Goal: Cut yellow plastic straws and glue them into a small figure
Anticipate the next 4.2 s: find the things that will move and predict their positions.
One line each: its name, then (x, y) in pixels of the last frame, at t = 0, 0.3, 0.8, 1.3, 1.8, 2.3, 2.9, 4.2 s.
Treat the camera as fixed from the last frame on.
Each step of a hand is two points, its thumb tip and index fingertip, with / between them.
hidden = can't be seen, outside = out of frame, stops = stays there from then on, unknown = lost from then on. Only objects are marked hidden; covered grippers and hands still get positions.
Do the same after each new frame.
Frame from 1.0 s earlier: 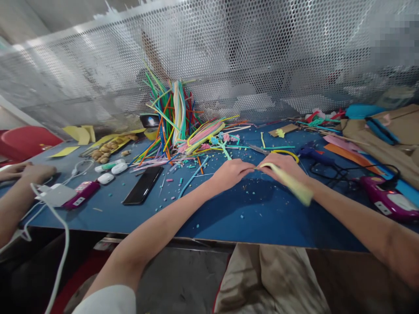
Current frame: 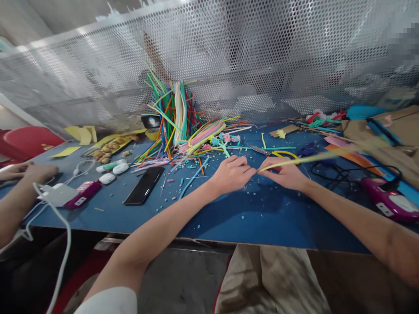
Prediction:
long yellow pipe cleaner: (311, 158) (288, 144) (291, 218) (318, 157) (290, 142) (294, 152) (274, 166) (293, 133)

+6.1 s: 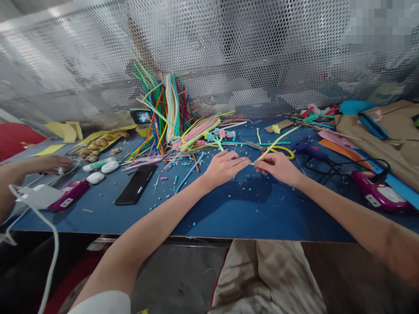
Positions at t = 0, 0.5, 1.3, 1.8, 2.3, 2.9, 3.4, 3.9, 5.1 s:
long yellow pipe cleaner: (275, 142) (293, 195) (290, 126) (297, 182) (268, 139) (280, 181) (265, 139) (255, 141) (229, 136)
scissors with red and yellow handles: (270, 151) (270, 151) (270, 151) (270, 151) (270, 151) (270, 151) (270, 151) (269, 155) (262, 164)
left hand: (240, 165)/(250, 162) (249, 169)/(249, 175) (248, 167)/(249, 165) (247, 166)/(250, 169) (246, 169)/(250, 167) (248, 167)/(250, 169) (246, 169)/(249, 167) (248, 165)/(245, 165) (224, 145)/(224, 145)
right hand: (255, 164)/(256, 170) (258, 172)/(251, 171) (256, 164)/(255, 166) (257, 169)/(251, 168) (255, 169)/(258, 174) (255, 170)/(252, 170) (254, 166)/(256, 170) (268, 151)/(270, 157) (263, 166)/(264, 178)

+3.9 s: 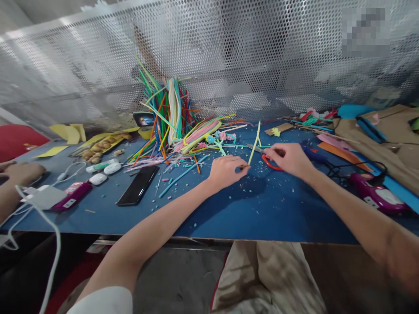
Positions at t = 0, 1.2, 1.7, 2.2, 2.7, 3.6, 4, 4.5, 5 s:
long yellow pipe cleaner: (255, 144) (234, 139) (250, 136) (260, 134) (253, 167) stops
scissors with red and yellow handles: (270, 157) (262, 166) (255, 170) (256, 171) (267, 151) stops
short twisted yellow pipe cleaner piece: hidden hidden hidden hidden (243, 152) (254, 162) (255, 164) (255, 163) (252, 160)
left hand: (249, 167)/(246, 167) (226, 148)/(226, 148) (235, 154)/(236, 154) (237, 155)/(239, 154) (240, 157)/(242, 155) (248, 164)/(250, 164) (251, 168)/(253, 171) (250, 167)/(251, 168) (245, 163)/(246, 161)
right hand: (268, 153)/(271, 159) (264, 168)/(265, 180) (258, 174)/(258, 183) (259, 175)/(260, 185) (264, 159)/(272, 161) (265, 161)/(257, 162) (264, 165)/(256, 159) (263, 162)/(257, 161) (257, 162)/(258, 165)

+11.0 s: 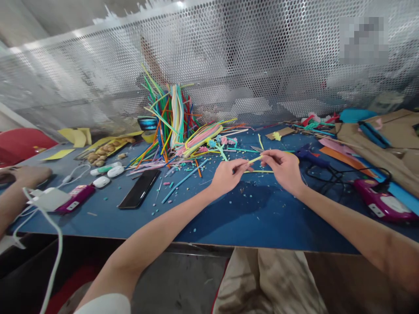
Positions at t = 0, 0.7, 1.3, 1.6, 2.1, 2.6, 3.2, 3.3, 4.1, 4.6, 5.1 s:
long yellow pipe cleaner: (259, 172) (259, 172) (259, 172) (259, 172) (259, 172) (259, 172) (259, 172) (259, 172) (248, 143) (267, 129) (252, 151)
short twisted yellow pipe cleaner piece: (255, 160) (253, 160) (255, 161) (254, 161) (253, 161) (254, 159) (253, 161) (251, 161) (236, 164) (245, 180) (245, 180)
left hand: (250, 165)/(253, 169) (246, 165)/(247, 163) (247, 167)/(249, 164) (248, 166)/(250, 164) (247, 166)/(249, 164) (246, 166)/(248, 163) (245, 166)/(246, 164) (244, 165)/(244, 163) (231, 164)/(233, 163) (243, 177)/(242, 175) (250, 168)/(255, 163)
right hand: (264, 157)/(262, 157) (261, 158)/(260, 156) (263, 159)/(262, 157) (264, 157)/(261, 157) (263, 157)/(260, 158) (262, 158)/(261, 158) (260, 160)/(260, 162) (260, 160)/(259, 160) (272, 153)/(268, 149) (277, 151)/(270, 147) (258, 171)/(250, 173)

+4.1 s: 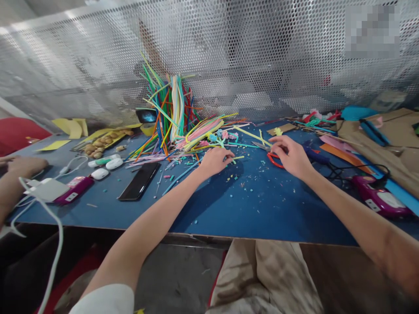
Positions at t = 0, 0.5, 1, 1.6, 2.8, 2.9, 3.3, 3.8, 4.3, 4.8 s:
long yellow pipe cleaner: (253, 136) (274, 121) (259, 143) (235, 145) (258, 152) (258, 154) (254, 158) (249, 155) (236, 148) (241, 148)
scissors with red and yellow handles: (274, 155) (274, 155) (274, 155) (274, 155) (302, 133) (304, 135) (290, 139) (265, 152) (263, 167) (263, 170)
short twisted yellow pipe cleaner piece: (237, 158) (246, 174) stops
left hand: (232, 159)/(234, 158) (243, 171)/(242, 169) (252, 162)/(257, 157) (245, 154)/(243, 158) (245, 163)/(245, 166) (245, 165)/(245, 167) (247, 165)/(253, 161) (248, 158)/(249, 162) (238, 150)/(242, 154) (241, 153)/(243, 160)
right hand: (274, 148)/(269, 144) (279, 146)/(272, 142) (259, 165)/(251, 167) (259, 171)/(249, 174) (274, 145)/(280, 142) (274, 146)/(279, 146) (264, 155)/(269, 153) (257, 164)/(264, 162) (255, 179)/(262, 173) (253, 182)/(262, 175)

